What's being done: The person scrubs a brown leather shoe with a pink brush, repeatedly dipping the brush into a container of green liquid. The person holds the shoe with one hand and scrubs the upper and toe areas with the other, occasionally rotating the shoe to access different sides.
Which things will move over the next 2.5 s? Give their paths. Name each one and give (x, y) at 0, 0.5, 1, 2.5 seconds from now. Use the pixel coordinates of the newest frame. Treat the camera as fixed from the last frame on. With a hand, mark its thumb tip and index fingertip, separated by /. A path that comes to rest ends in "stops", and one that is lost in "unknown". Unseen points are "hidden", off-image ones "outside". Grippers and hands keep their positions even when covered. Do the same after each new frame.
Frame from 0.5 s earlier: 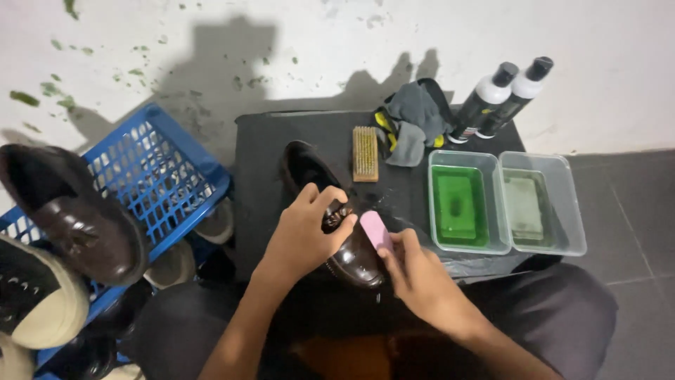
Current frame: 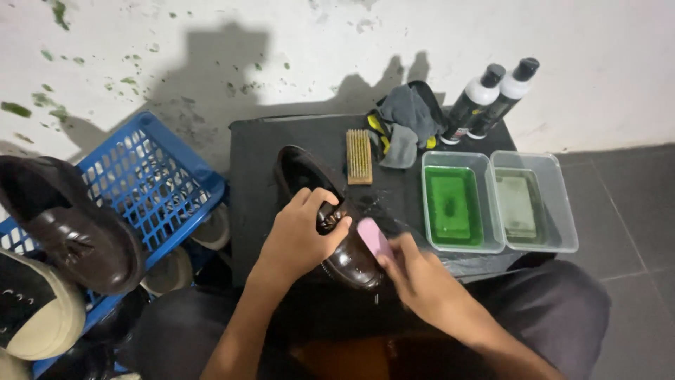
pink brush: (374, 240) (379, 250) (386, 254) (346, 281)
right hand: (382, 259)/(386, 253) (388, 269)/(392, 264) (393, 273)/(403, 273) (357, 300)/(359, 273)

